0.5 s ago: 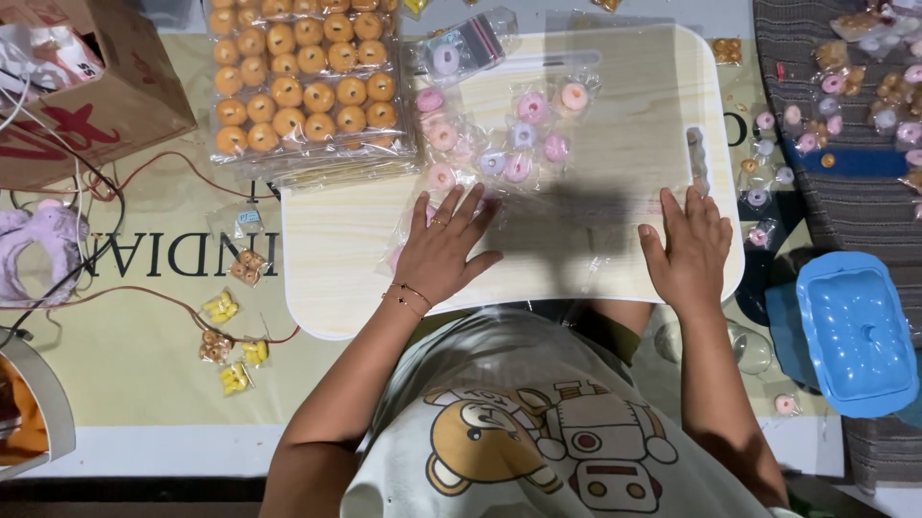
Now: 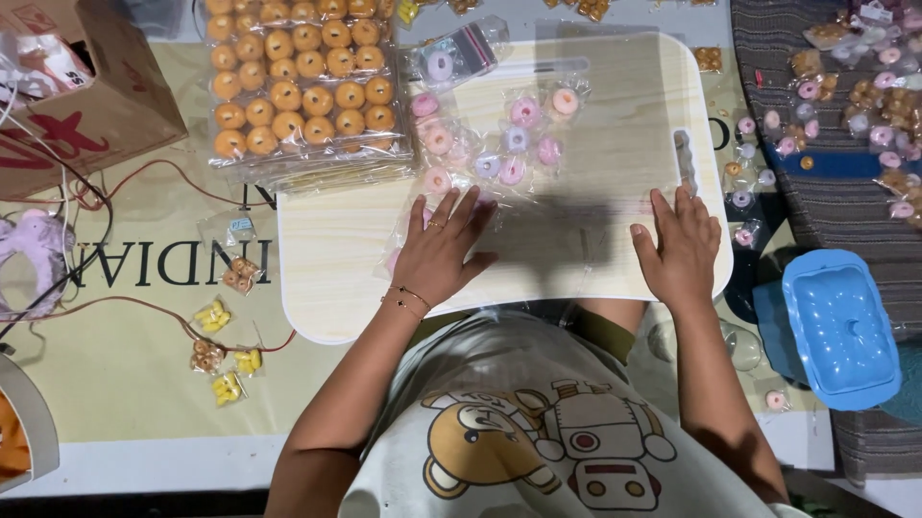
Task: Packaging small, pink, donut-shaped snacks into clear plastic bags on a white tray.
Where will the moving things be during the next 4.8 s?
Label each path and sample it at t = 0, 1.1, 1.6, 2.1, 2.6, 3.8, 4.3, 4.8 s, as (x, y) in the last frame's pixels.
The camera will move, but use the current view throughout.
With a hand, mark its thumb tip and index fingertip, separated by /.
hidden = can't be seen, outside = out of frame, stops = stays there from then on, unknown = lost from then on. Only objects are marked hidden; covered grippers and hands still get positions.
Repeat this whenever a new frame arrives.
wrapped lavender donut snack: (439, 65) (439, 65) (439, 65) (439, 65) (450, 69) (605, 283) (607, 315) (554, 298)
clear plastic bag: (536, 262) (536, 262) (536, 262) (536, 262) (536, 262) (536, 262) (553, 312) (528, 307)
left hand: (496, 258)/(490, 208) (497, 259)/(492, 206) (498, 258)/(492, 206) (502, 266)/(495, 213) (499, 273)/(504, 219) (559, 285)/(564, 234) (576, 313)/(587, 296) (534, 292)/(542, 278)
right hand: (635, 228)/(656, 195) (636, 226)/(655, 193) (637, 227)/(656, 194) (614, 137)/(629, 106) (462, 86)/(456, 53) (616, 282)/(603, 263) (620, 334)/(608, 302) (706, 232)/(706, 224)

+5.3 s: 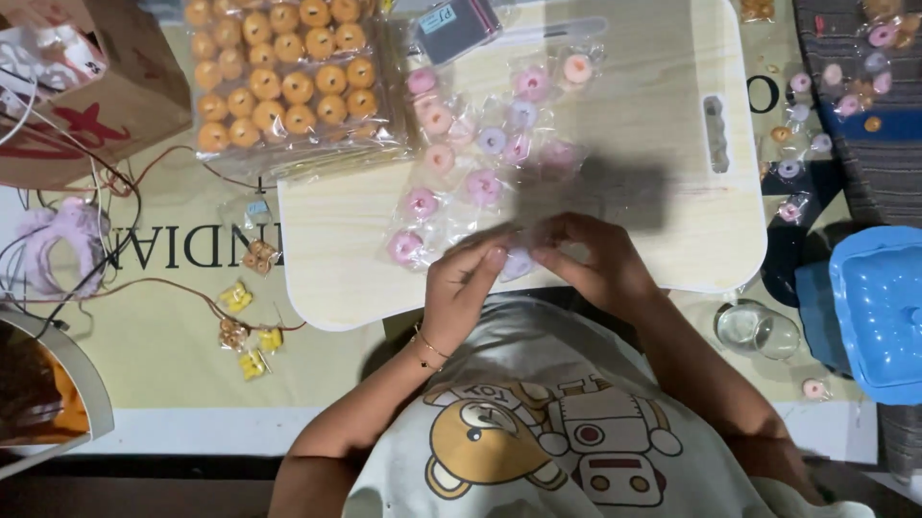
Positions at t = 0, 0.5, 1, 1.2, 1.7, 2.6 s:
wrapped lavender donut snack: (516, 260) (658, 222) (648, 233) (606, 272) (658, 264) hidden
clear plastic bag: (507, 252) (555, 243) (559, 246) (563, 246) (570, 247) (529, 247)
left hand: (501, 252)/(513, 234) (532, 268)/(521, 223) (523, 258)/(526, 221) (522, 259)/(525, 223) (525, 260)/(528, 226) (458, 222)/(454, 185)
right hand: (537, 256)/(540, 215) (665, 221)/(686, 196) (658, 243)/(668, 218) (658, 249)/(659, 240) (648, 284)/(656, 241) (564, 270)/(553, 248)

